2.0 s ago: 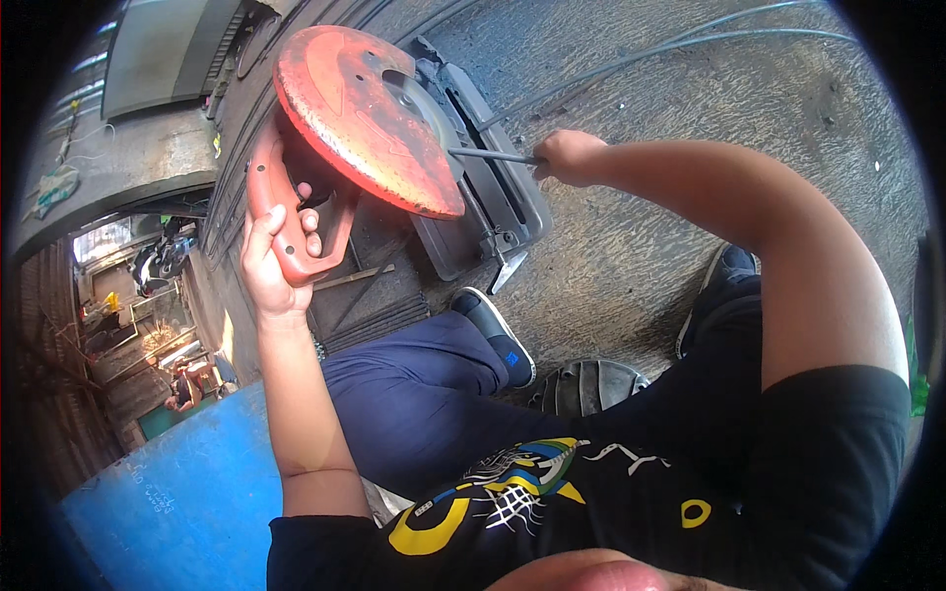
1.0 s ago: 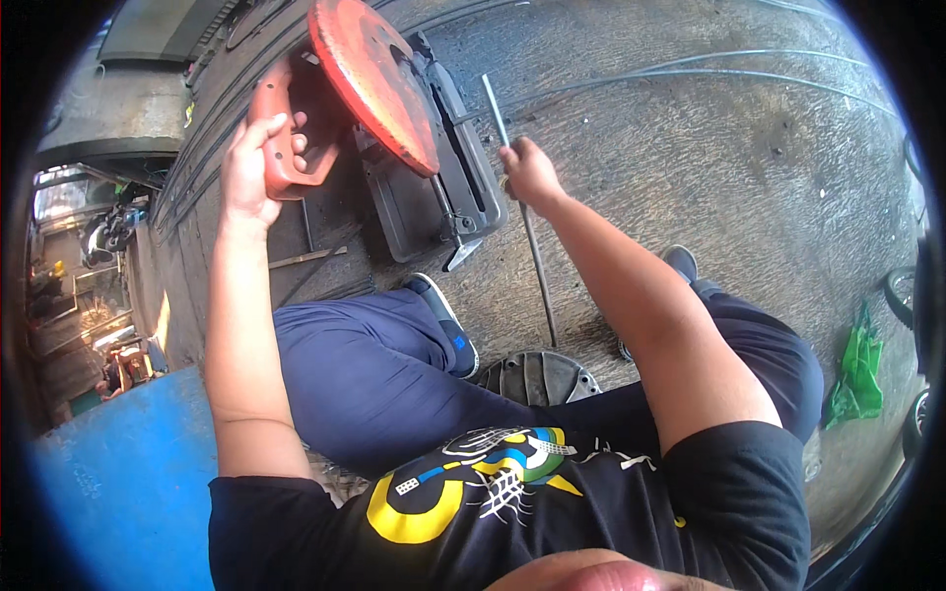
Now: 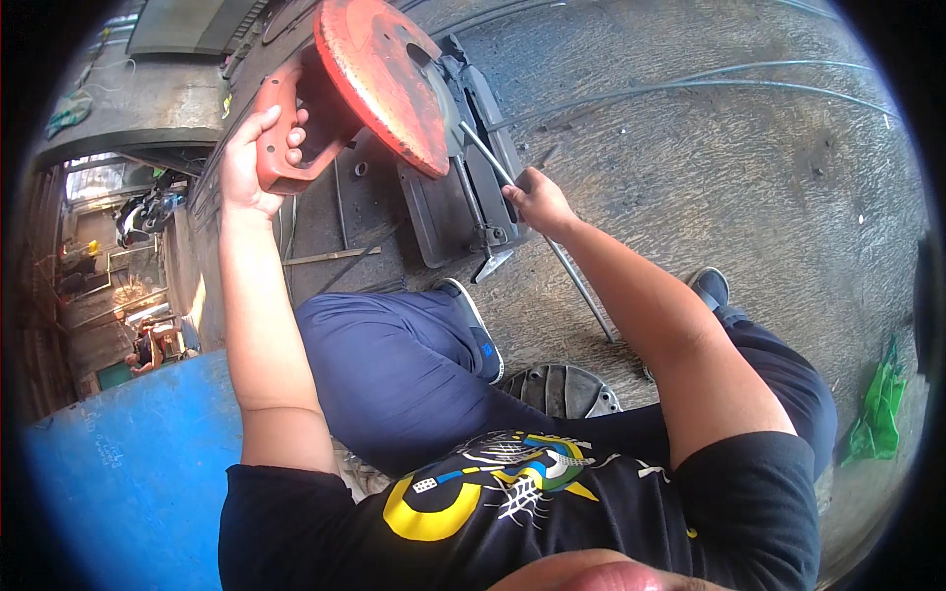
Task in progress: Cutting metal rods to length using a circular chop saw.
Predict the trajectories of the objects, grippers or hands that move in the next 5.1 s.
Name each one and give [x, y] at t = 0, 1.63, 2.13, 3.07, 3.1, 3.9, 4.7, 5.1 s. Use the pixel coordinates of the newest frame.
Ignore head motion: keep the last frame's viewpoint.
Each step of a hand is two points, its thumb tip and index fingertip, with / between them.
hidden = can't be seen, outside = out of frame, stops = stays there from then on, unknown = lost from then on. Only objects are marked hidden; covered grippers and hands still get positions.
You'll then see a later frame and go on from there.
left hand: [274, 108]/[293, 94] [274, 111]/[295, 95] [274, 110]/[296, 95] [274, 111]/[295, 99] [274, 112]/[295, 99] [273, 113]/[294, 100] [578, 240]/[569, 226] [576, 237]/[570, 230]

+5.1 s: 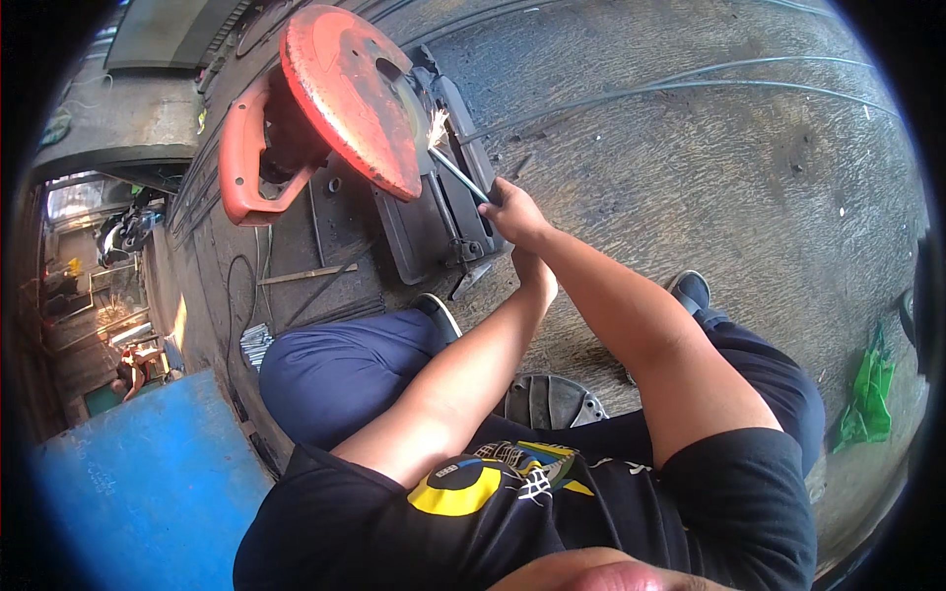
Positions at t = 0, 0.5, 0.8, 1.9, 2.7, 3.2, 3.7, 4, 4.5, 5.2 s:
short steel rod: [525, 236] [524, 240] [521, 242] [523, 248] [518, 248] [512, 246] [514, 249] [530, 245] [553, 186] [386, 311]
left hand: [551, 245]/[545, 238] [540, 225]/[547, 234] [536, 225]/[545, 235] [530, 222]/[536, 235] [525, 225]/[527, 229] [523, 224]/[528, 233] [525, 225]/[529, 238] [545, 225]/[545, 236] [599, 213]/[577, 226] [438, 397]/[463, 379]
right hand: [480, 208]/[492, 201] [486, 197]/[483, 216] [482, 200]/[482, 217] [479, 202]/[483, 212] [469, 214]/[485, 213] [478, 202]/[472, 216] [474, 209]/[479, 215] [494, 202]/[498, 208] [536, 143]/[539, 151] [362, 376]/[369, 349]

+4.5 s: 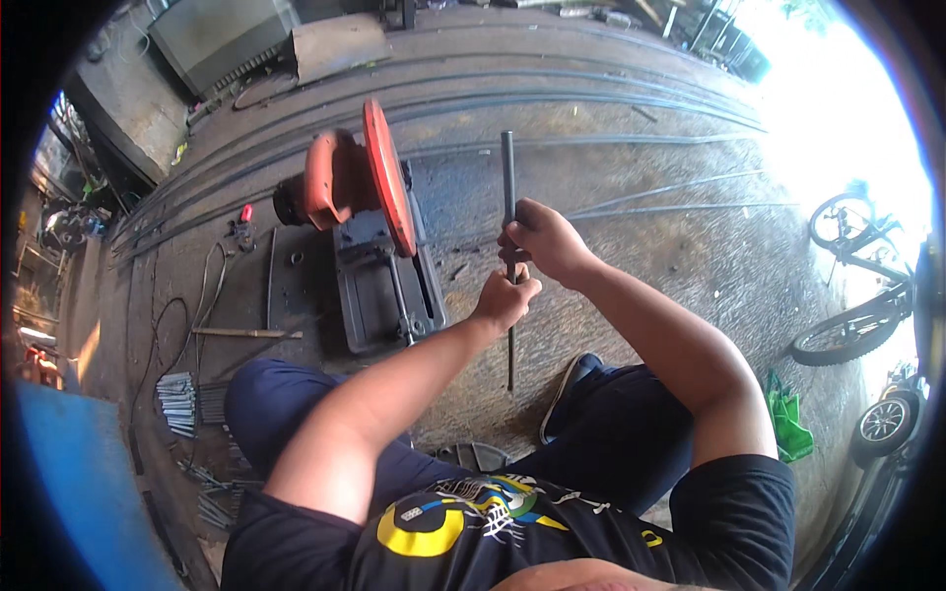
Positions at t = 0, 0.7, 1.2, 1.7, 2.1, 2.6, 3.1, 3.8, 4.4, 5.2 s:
short steel rod: [510, 259] [465, 257] [478, 257] [481, 239] [486, 237] [495, 221] [558, 191] [510, 217] [504, 213] [495, 210]
left hand: [534, 281]/[519, 289] [460, 339]/[479, 325] [465, 342]/[491, 331] [475, 342]/[498, 328] [476, 342]/[493, 325] [455, 270]/[453, 258] [318, 142]/[316, 151] [336, 173]/[297, 154] [328, 172]/[305, 153] [328, 172]/[309, 154]
right hand: [508, 228]/[508, 234] [460, 273]/[467, 260] [441, 297]/[480, 264] [449, 260]/[487, 242] [459, 257]/[487, 244] [501, 175]/[478, 195] [510, 176]/[524, 195] [462, 219]/[475, 227] [448, 222]/[461, 228] [446, 221]/[460, 224]

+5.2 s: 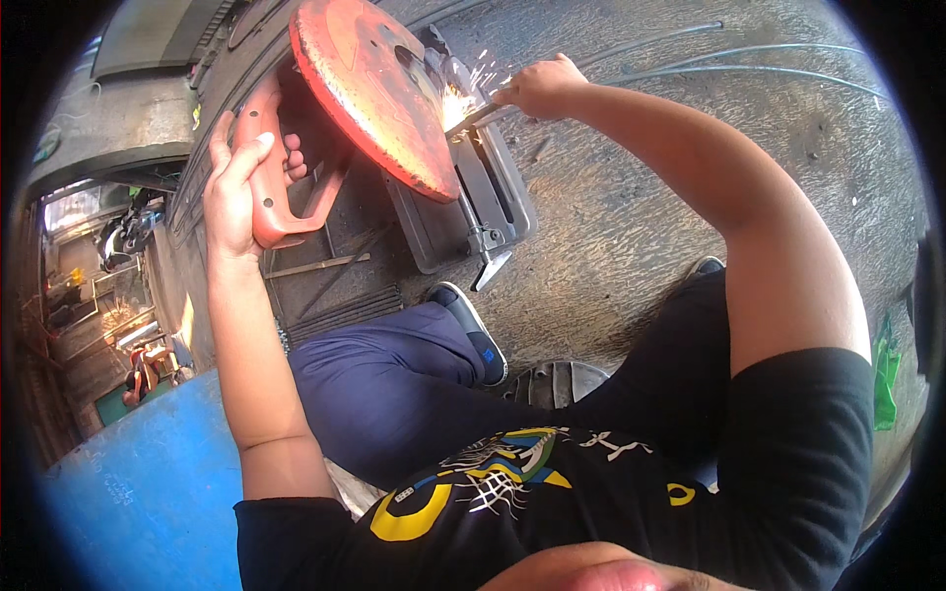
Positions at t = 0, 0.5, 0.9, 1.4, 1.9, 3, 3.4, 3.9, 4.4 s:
short steel rod: [569, 71] [576, 73] [578, 74] [579, 77] stops

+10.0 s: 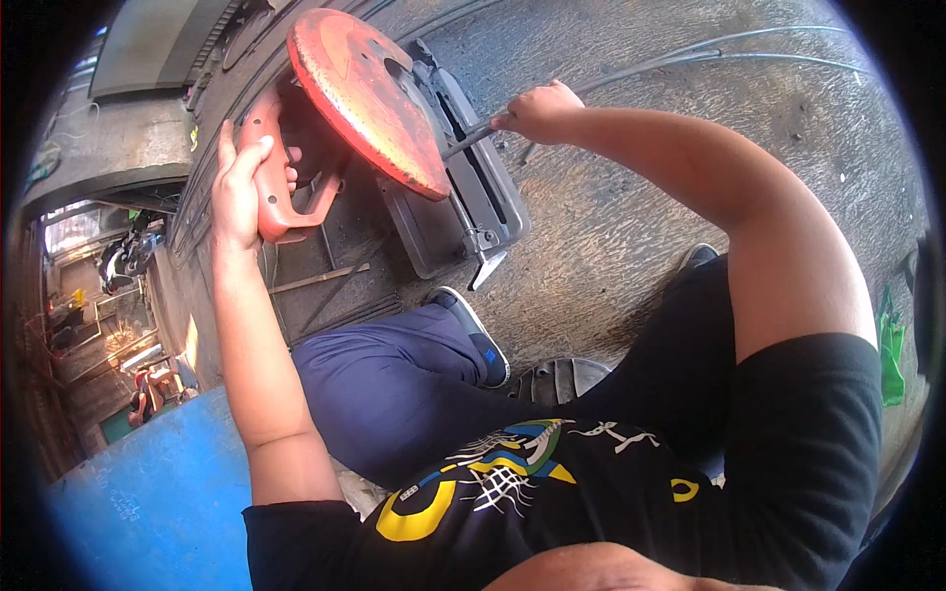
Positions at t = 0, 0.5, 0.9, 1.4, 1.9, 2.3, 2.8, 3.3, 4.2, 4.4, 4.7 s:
short steel rod: [573, 92] [621, 95] [572, 135] [386, 402] [337, 346] [343, 375] [348, 380] [339, 395] [347, 347] [355, 343] [372, 346]
red chop saw head with handle: [343, 123] [348, 103] [263, 194] [168, 343] stops
left hand: [265, 138]/[237, 124] [289, 112]/[247, 110] [247, 116]/[221, 83] [300, 445]/[289, 367] [244, 408]/[236, 359] [256, 401]/[233, 357] [270, 457]/[230, 346] [288, 508]/[238, 374] [191, 324]/[223, 284] [194, 311]/[224, 287] [213, 273]/[242, 246]
right hand: [492, 125]/[525, 123] [552, 76]/[582, 100] [586, 16]/[552, 122] [389, 297]/[400, 351] [385, 343]/[403, 301] [382, 374]/[394, 333] [391, 349]/[391, 344] [387, 384]/[394, 347] [388, 329]/[403, 305] [388, 330]/[393, 300] [380, 294]/[367, 308]

